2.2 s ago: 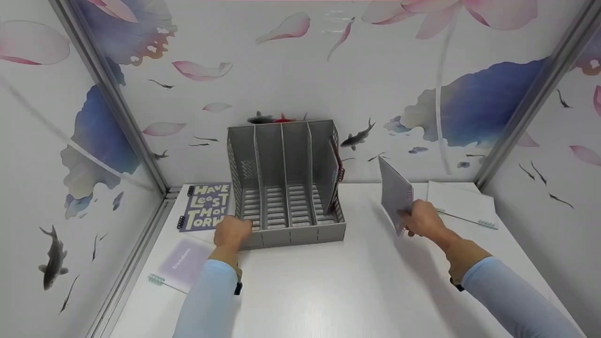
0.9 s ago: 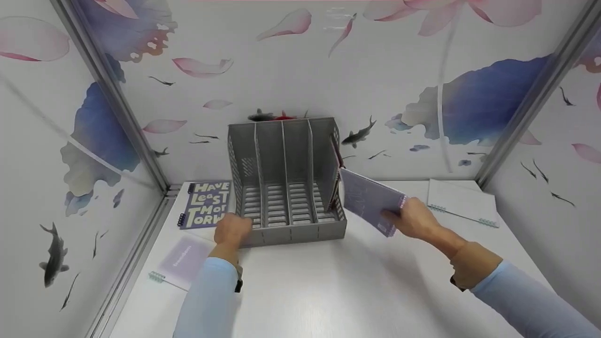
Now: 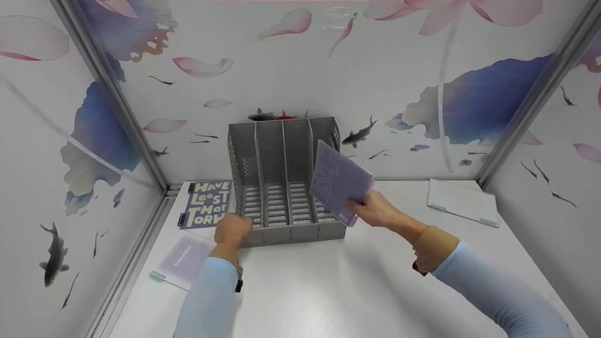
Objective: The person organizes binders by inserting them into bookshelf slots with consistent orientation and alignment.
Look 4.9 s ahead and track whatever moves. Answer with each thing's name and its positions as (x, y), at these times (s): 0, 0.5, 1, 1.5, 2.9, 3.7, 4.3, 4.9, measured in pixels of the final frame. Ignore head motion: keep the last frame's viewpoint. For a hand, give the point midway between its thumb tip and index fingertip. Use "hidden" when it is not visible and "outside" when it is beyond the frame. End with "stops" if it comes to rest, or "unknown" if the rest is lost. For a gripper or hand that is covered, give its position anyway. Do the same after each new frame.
purple spiral notebook: (339, 183) (330, 175) (318, 175) (314, 172) stops
right hand: (351, 198) (339, 203) (326, 205) (319, 200) (318, 200) (319, 193) (317, 189) (315, 196)

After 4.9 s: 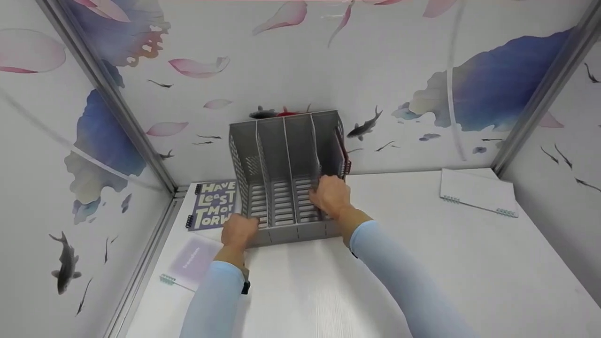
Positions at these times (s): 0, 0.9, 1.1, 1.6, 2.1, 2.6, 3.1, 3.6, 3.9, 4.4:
lettered notebook with white back and teal rings: (477, 192) (477, 192) (477, 192) (477, 192) (477, 192) (477, 192) (478, 193) (474, 200) (470, 204) (465, 211)
right hand: (322, 192) (346, 202) (355, 202) (382, 197) (422, 199) (446, 203) (448, 205) (444, 209) (439, 211) (435, 215)

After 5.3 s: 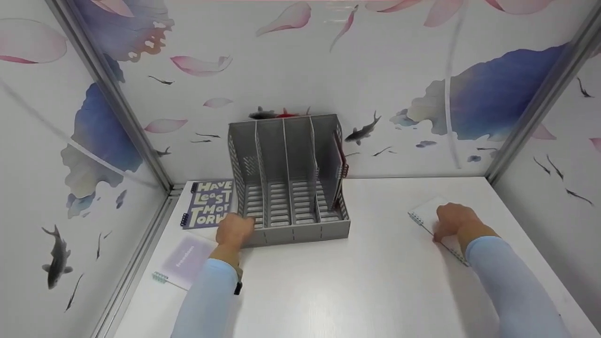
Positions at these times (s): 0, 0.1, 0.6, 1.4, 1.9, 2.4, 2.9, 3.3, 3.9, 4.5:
lettered notebook with white back and teal rings: (449, 226) (449, 226) (450, 224) (449, 222) (449, 217) (451, 215) (450, 210) (438, 199) (416, 190) (389, 195)
right hand: (441, 231) (440, 231) (442, 230) (446, 224) (448, 220) (455, 219) (458, 207) (452, 206) (428, 202) (406, 205)

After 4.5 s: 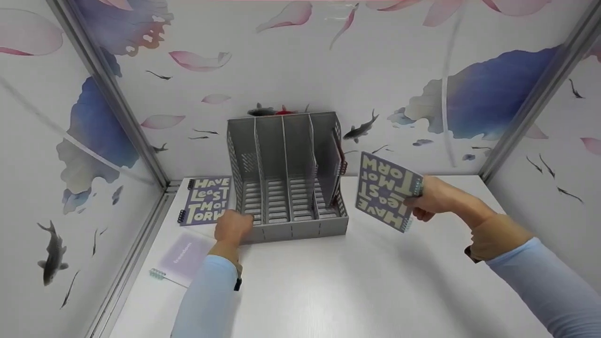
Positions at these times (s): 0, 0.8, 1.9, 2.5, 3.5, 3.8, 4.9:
lettered notebook with white back and teal rings: (387, 192) (367, 183) (320, 168) (310, 172) stops
right hand: (404, 202) (383, 189) (330, 190) (318, 197) (315, 201) (316, 199) (315, 191)

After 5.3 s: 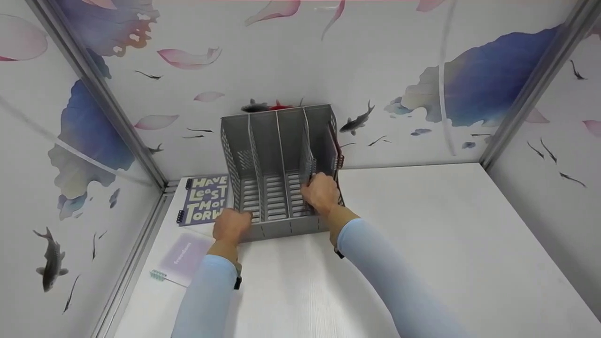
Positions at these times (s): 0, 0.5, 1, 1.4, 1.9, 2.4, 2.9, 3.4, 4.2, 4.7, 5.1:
white and lilac gradient notebook: (185, 258) (185, 258) (185, 258) (185, 258) (185, 258) (185, 258) (185, 258) (185, 258) (196, 269) (189, 269) (190, 264)
left hand: (248, 218) (247, 217) (247, 217) (247, 217) (248, 217) (245, 211) (227, 212) (200, 239) (187, 266) (183, 260) (179, 257)
right hand: (311, 189) (314, 189) (334, 189) (344, 193) (343, 205) stops

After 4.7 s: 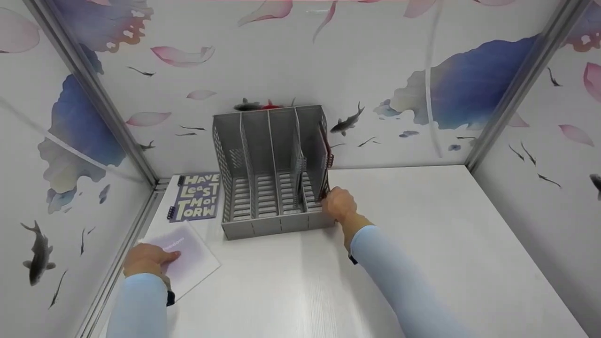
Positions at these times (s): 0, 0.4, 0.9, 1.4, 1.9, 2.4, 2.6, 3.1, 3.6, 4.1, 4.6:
white and lilac gradient notebook: (177, 260) (179, 256) (178, 250) (180, 236) (190, 215) (196, 201) (200, 195) (224, 185) (242, 182) (254, 172) (263, 168)
left hand: (172, 256) (168, 253) (170, 239) (174, 225) (183, 213) (193, 205) (199, 200) (225, 191) (245, 186) (261, 179) (270, 175)

